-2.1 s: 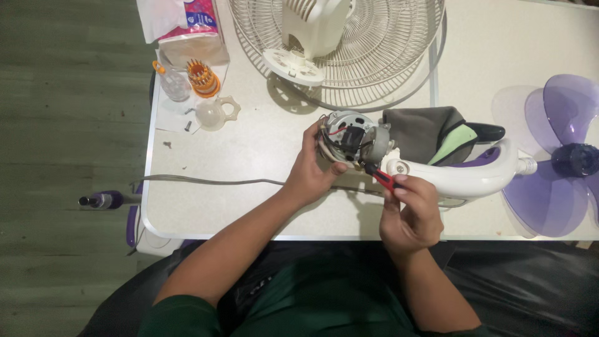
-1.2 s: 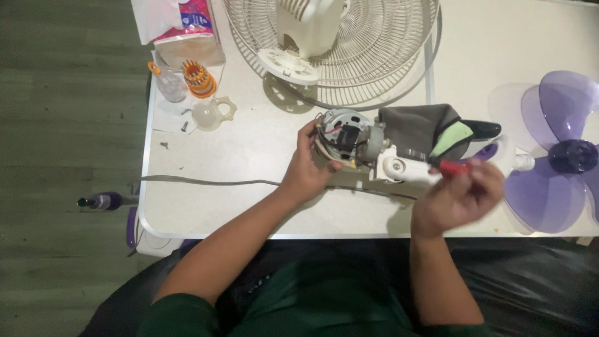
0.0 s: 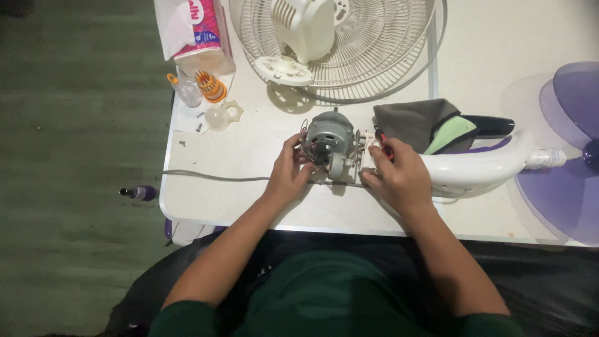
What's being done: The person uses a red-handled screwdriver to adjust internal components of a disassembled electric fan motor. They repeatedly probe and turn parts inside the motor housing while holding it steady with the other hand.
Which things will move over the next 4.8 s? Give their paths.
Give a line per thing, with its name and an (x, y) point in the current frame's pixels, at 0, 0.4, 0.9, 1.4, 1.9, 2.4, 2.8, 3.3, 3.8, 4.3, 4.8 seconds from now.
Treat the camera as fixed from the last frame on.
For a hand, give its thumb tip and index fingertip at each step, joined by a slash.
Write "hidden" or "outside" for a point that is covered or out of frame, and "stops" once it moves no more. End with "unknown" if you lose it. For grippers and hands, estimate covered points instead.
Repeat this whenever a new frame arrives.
red-handled screwdriver: (386, 146) (385, 145) (385, 167) (366, 203) (371, 215) stops
fan motor on a white neck: (331, 145) (332, 145) (330, 145) (329, 145) (328, 147) (336, 141) (339, 134) (341, 134) (349, 130) stops
left hand: (311, 165)/(302, 135) (322, 165)/(305, 131) (314, 166)/(305, 131) (314, 167)/(301, 131) (325, 167)/(301, 131) (331, 157)/(306, 132) (325, 154)/(307, 130) (324, 153)/(297, 134) (324, 149)/(335, 142) (325, 156)/(339, 149) (325, 158)/(324, 150)
right hand: (366, 171)/(373, 147) (365, 178)/(372, 149) (396, 181)/(393, 169) (373, 214)/(374, 205) (350, 187)/(364, 146) (358, 167)/(355, 121) (355, 159)/(358, 111) (358, 158)/(363, 108) (361, 155)/(362, 109) stops

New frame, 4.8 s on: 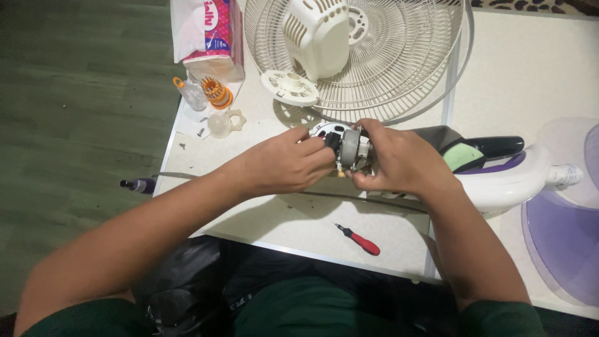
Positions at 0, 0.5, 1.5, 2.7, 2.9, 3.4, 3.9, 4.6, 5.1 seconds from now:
left hand: (315, 173)/(315, 164) (310, 170)/(321, 158) (315, 173)/(332, 168) (310, 172)/(322, 160) (305, 166)/(311, 162) (283, 167)/(278, 173) (229, 155)/(217, 140) (328, 174)/(309, 142) (328, 176)/(309, 141)
right hand: (355, 173)/(360, 125) (357, 175)/(359, 127) (356, 179)/(358, 127) (356, 179)/(355, 121) (358, 179)/(355, 120) (359, 180)/(355, 120) (360, 179)/(353, 121) (358, 181)/(357, 129) (359, 184)/(357, 130)

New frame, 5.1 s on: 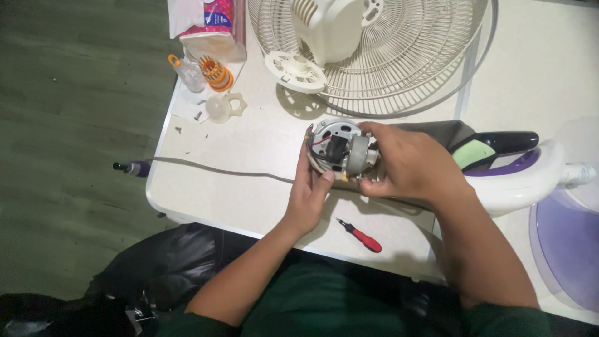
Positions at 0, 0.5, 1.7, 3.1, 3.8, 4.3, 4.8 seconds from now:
red-handled screwdriver: (361, 236) (361, 236) (361, 236) (371, 232) (316, 205) (321, 169) (323, 179)
left hand: (331, 172)/(312, 133) (317, 169)/(296, 139) (316, 178)/(305, 156) (351, 238)/(362, 228) (317, 217)/(311, 199) (324, 184)/(324, 158) (320, 190)/(333, 166)
right hand: (364, 183)/(364, 125) (362, 183)/(363, 124) (361, 187)/(362, 128) (355, 190)/(358, 142) (364, 182)/(362, 127) stops

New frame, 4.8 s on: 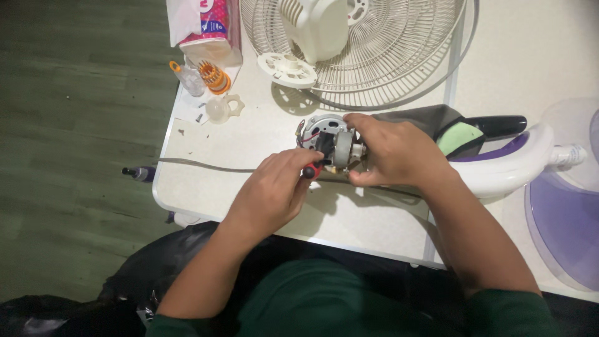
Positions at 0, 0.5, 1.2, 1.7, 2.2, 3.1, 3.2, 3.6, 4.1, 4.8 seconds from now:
red-handled screwdriver: (313, 170) (324, 173) (304, 176) (296, 170) (287, 167) (299, 158) (296, 157) (284, 162) (311, 170) (293, 162)
left hand: (308, 179)/(317, 154) (308, 176)/(325, 159) (302, 185)/(304, 166) (301, 177)/(292, 162) (294, 174)/(286, 158) (303, 164)/(298, 145) (299, 163)/(295, 148) (283, 167)/(279, 153) (309, 181)/(313, 156) (289, 168)/(284, 150)

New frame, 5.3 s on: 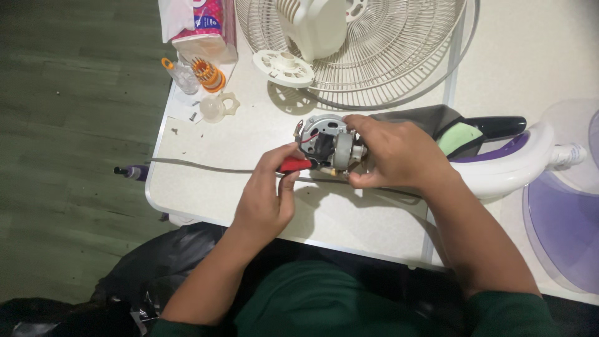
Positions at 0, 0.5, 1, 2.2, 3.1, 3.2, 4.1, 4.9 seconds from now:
red-handled screwdriver: (298, 165) (298, 158) (281, 158) (316, 178) (304, 173) (301, 174) (281, 170) (279, 171)
left hand: (294, 173)/(292, 144) (295, 163)/(293, 142) (278, 163)/(272, 143) (312, 181)/(321, 156) (300, 179)/(299, 155) (296, 179)/(295, 158) (284, 173)/(269, 153) (283, 173)/(266, 159)

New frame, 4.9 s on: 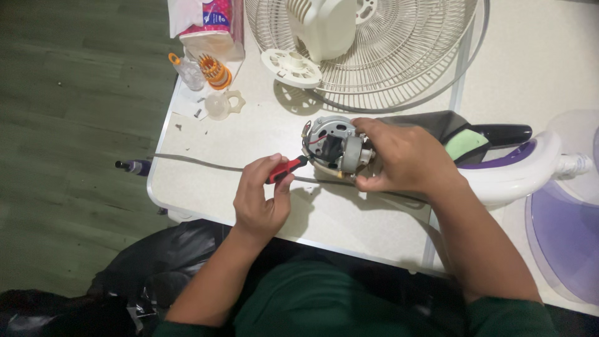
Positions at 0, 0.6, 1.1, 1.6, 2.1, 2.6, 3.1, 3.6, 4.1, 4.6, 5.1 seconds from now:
red-handled screwdriver: (287, 168) (299, 167) (318, 154) (317, 178) (308, 190) (306, 184) (313, 171) (306, 190) (308, 172) (317, 163) (318, 141)
left hand: (291, 172)/(275, 156) (306, 171)/(293, 152) (327, 159)/(320, 121) (318, 192)/(332, 180) (319, 206)/(321, 205) (312, 194)/(317, 191) (315, 180)/(329, 171) (316, 205)/(321, 207) (318, 187)/(311, 181) (321, 162)/(315, 135) (324, 147)/(320, 100)

